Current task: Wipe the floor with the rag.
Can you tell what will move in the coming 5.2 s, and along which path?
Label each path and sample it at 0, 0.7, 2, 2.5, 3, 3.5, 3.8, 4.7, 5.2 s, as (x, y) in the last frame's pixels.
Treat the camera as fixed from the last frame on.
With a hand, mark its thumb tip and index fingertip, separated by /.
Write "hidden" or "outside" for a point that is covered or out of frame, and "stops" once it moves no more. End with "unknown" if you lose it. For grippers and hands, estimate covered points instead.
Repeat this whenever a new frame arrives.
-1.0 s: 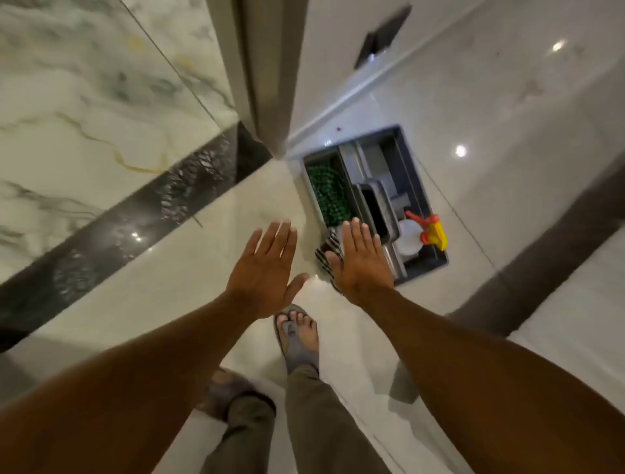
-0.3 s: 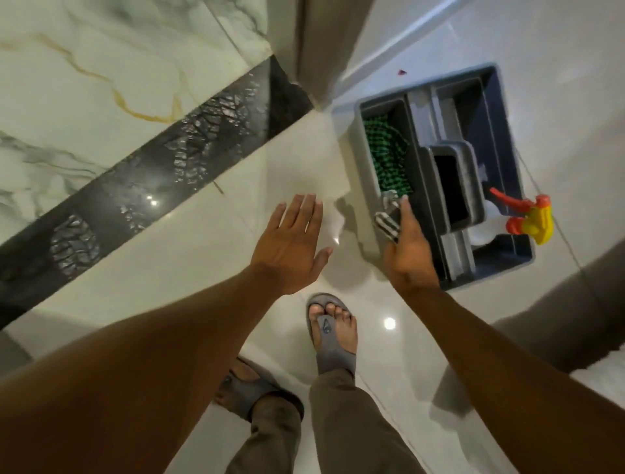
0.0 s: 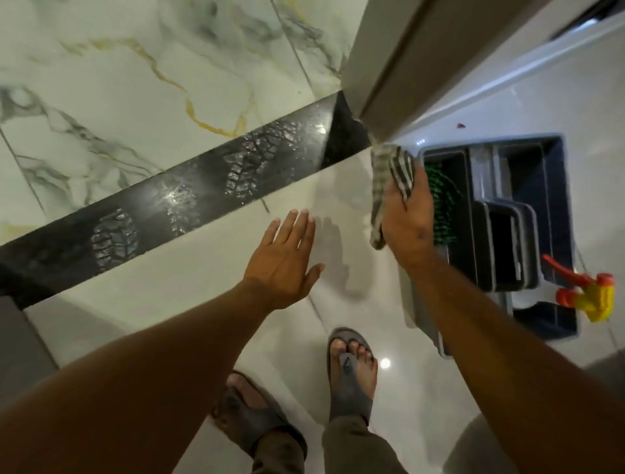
grey and black striped rag: (390, 188) (311, 152) (321, 142) (321, 179) (238, 198) (184, 191) (265, 164) (124, 257) (23, 252)
left hand: (323, 260)/(309, 215) (289, 259)/(274, 219) (287, 258)/(272, 218) (238, 276)/(202, 253) (198, 292)/(158, 272) (194, 294)/(156, 268) (188, 302)/(149, 275) (128, 318)/(73, 321) (134, 314)/(73, 323)
right hand: (390, 178)/(405, 154) (286, 157)/(308, 127) (299, 130)/(334, 105) (293, 191)/(303, 150) (217, 221)/(208, 180) (146, 203)/(154, 161) (245, 175)/(247, 137) (109, 286)/(87, 251) outside

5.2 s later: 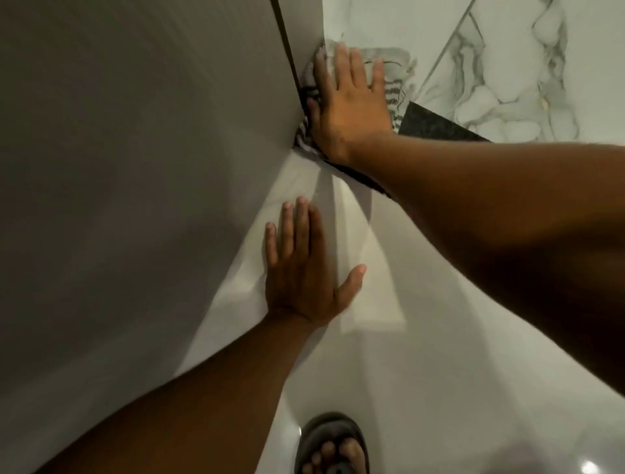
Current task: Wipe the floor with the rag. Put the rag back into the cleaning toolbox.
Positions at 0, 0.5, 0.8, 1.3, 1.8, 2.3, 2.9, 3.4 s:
grey and black striped rag: (353, 101) (356, 115) (365, 149) (506, 238) outside outside outside outside
left hand: (353, 264)/(306, 206) (354, 266)/(306, 206) (359, 265)/(305, 206) (387, 278)/(343, 202) (600, 421)/(608, 326) (620, 460)/outside outside outside
right hand: (309, 99)/(320, 57) (322, 127)/(317, 83) (336, 172)/(315, 135) (468, 252)/(456, 205) outside outside outside outside

